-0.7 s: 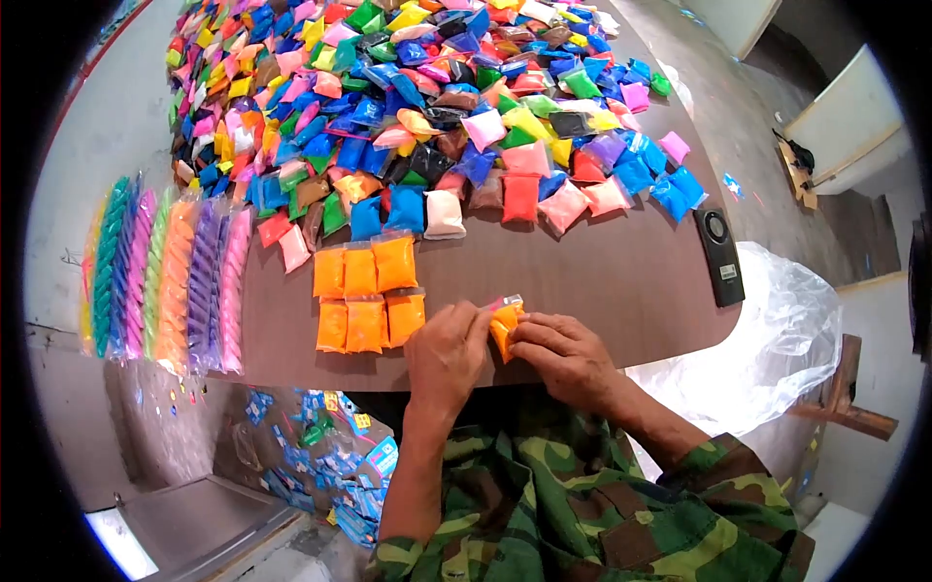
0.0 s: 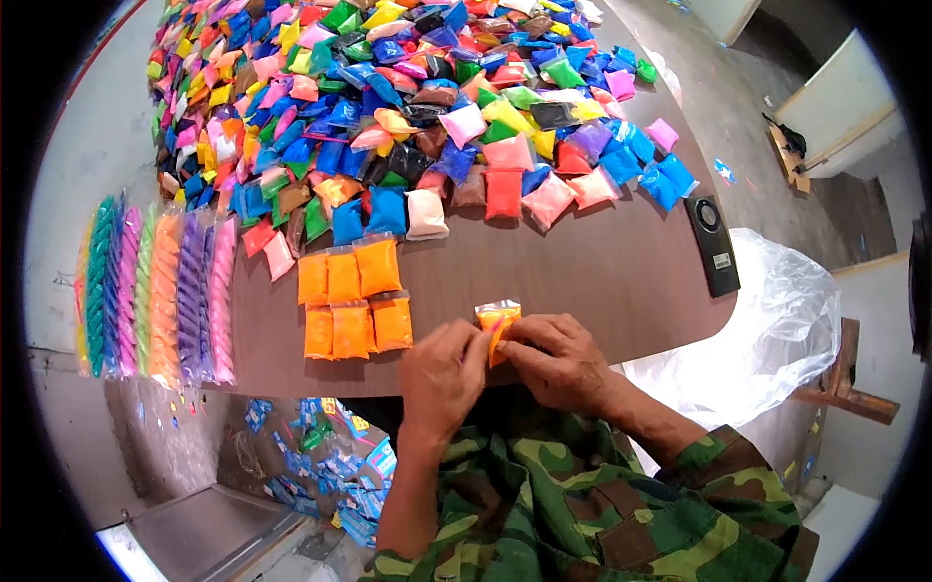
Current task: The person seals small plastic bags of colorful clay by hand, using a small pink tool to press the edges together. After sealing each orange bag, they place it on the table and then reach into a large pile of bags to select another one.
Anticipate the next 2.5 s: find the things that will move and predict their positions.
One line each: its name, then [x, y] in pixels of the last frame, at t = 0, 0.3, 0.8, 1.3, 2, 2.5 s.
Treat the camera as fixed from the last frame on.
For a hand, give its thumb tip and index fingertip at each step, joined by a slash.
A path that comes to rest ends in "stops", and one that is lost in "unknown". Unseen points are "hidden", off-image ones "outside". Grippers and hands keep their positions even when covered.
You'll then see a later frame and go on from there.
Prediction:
small pink tool: [486, 332] [477, 300] [487, 316] [480, 311] [482, 343] [491, 349]
left hand: [485, 333]/[474, 341] [472, 309]/[461, 321] [482, 318]/[470, 326] [478, 321]/[465, 332] [478, 348]/[466, 363] [487, 357]/[474, 369]
right hand: [521, 363]/[506, 346] [515, 360]/[502, 349] [512, 358]/[500, 340] [505, 359]/[505, 339] stops

